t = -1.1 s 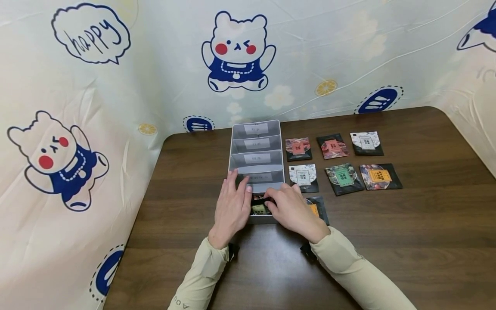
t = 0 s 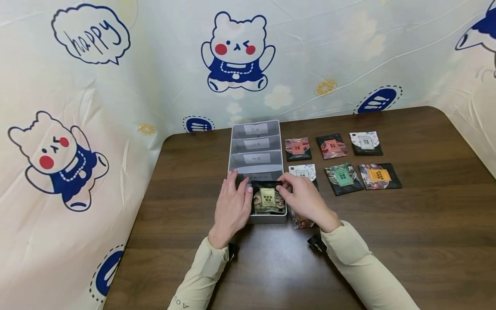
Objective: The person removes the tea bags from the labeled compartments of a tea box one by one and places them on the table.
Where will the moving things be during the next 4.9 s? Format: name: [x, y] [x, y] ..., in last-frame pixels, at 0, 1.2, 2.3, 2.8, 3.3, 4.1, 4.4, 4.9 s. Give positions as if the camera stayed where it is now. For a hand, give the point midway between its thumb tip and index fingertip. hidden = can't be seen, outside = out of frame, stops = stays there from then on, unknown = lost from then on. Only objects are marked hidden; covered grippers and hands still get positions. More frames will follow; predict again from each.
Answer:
black tea bag with pale green label: [269, 199] [277, 186] [318, 191] [340, 198] [351, 209] [353, 216] stops
right hand: [269, 186] [283, 175] [325, 180] [344, 186] [355, 197] [356, 206] stops

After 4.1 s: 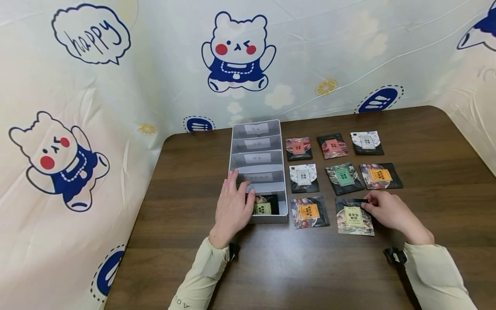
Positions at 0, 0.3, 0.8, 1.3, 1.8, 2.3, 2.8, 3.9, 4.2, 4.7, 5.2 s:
right hand: [357, 206] [357, 204] [356, 203] [357, 202] [353, 197] [330, 191] [288, 190] [267, 204] [265, 202] [261, 201] [265, 203]

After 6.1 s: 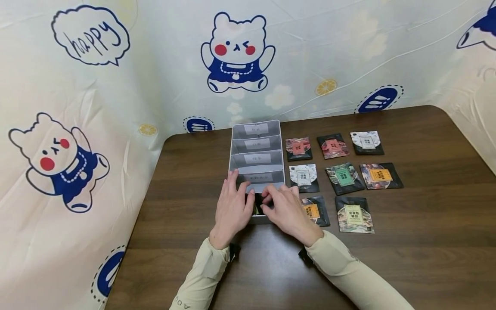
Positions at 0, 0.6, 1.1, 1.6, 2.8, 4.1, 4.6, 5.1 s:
black tea bag with pale green label: [259, 206] [259, 206] [260, 206] [261, 205] [263, 203] [267, 193] [271, 189] [275, 188]
right hand: [255, 203] [254, 201] [258, 204] [254, 202] [261, 195] [270, 183] [275, 178] [279, 176]

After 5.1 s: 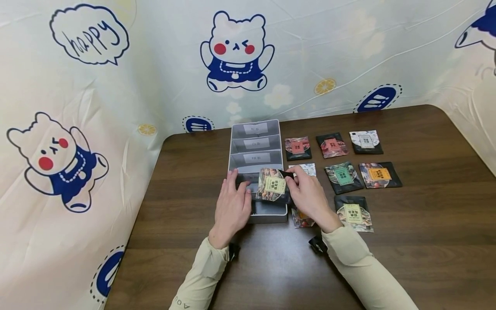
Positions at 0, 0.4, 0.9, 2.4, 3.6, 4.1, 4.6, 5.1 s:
black tea bag with pale green label: [274, 186] [277, 187] [280, 187] [336, 185] [389, 197] [394, 205] [392, 209] [391, 209]
right hand: [278, 175] [280, 175] [284, 176] [341, 173] [394, 184] [403, 192] [400, 197] [399, 197]

